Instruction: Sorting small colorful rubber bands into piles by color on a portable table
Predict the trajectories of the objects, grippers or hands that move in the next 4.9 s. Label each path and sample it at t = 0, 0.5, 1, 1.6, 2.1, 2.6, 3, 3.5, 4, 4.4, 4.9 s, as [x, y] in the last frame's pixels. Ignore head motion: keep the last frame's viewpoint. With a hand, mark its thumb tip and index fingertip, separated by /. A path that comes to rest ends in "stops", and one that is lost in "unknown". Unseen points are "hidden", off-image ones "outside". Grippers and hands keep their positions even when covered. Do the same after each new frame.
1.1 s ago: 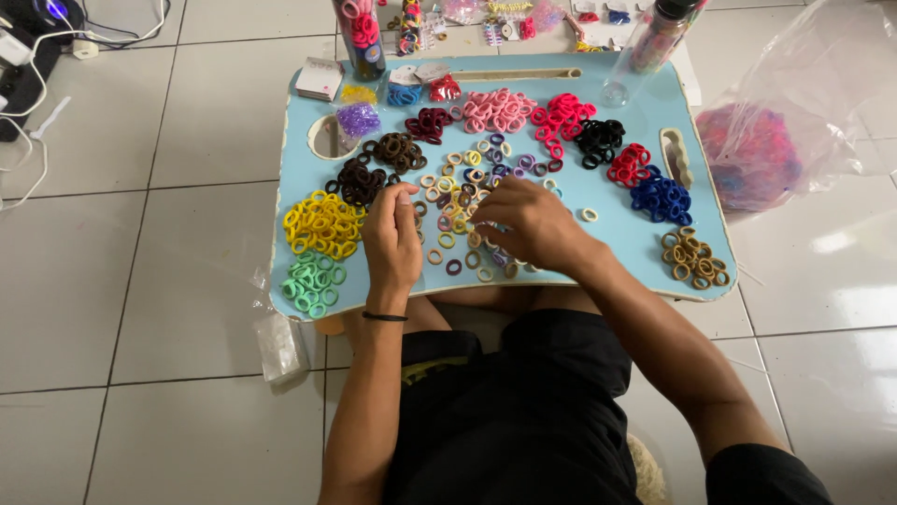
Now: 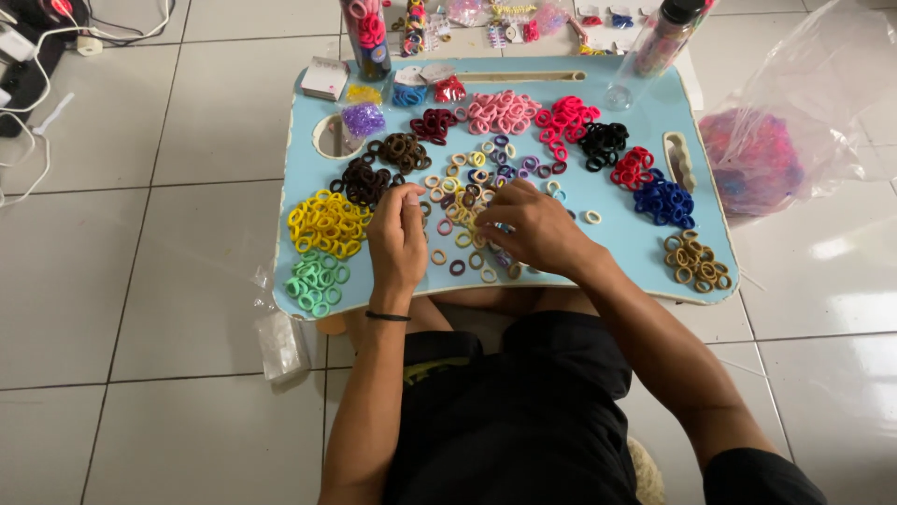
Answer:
dark blue rubber band: hidden hidden hidden hidden hidden hidden [494, 210] [493, 207] [591, 178] [605, 205] [609, 206]
right hand: [481, 232]/[486, 228] [553, 186]/[554, 178] [473, 199]/[473, 188] [605, 155]/[607, 149] [523, 177]/[526, 168] [472, 174]/[479, 174] [496, 189]/[503, 183] [492, 216]/[501, 208] [588, 189]/[596, 183] [609, 216]/[610, 209] [615, 215]/[612, 199]

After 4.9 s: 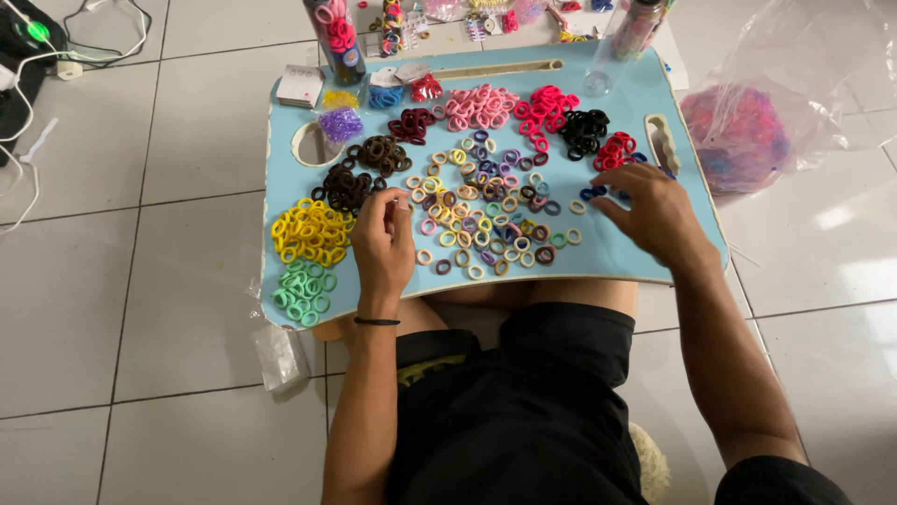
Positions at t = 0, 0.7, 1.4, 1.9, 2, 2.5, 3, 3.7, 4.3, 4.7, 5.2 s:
dark blue rubber band: [589, 194] [599, 192] [610, 190] stops
left hand: [400, 203]/[407, 197] [401, 202]/[408, 197] [462, 194]/[460, 178] [515, 208]/[516, 175] [500, 199]/[508, 177] [473, 206]/[467, 169] [449, 267]/[452, 262] [506, 292]/[506, 281] [535, 296]/[536, 272] [539, 310]/[546, 294] [500, 287]/[503, 272]
right hand: [596, 202]/[592, 187] [589, 206]/[589, 201] [586, 218]/[584, 234] [586, 220]/[584, 234] [586, 221]/[585, 236] [580, 225]/[586, 226] [574, 245]/[567, 239] [568, 264]/[560, 260] [559, 269]/[552, 259] [566, 238]/[565, 240] [564, 256]/[559, 252]

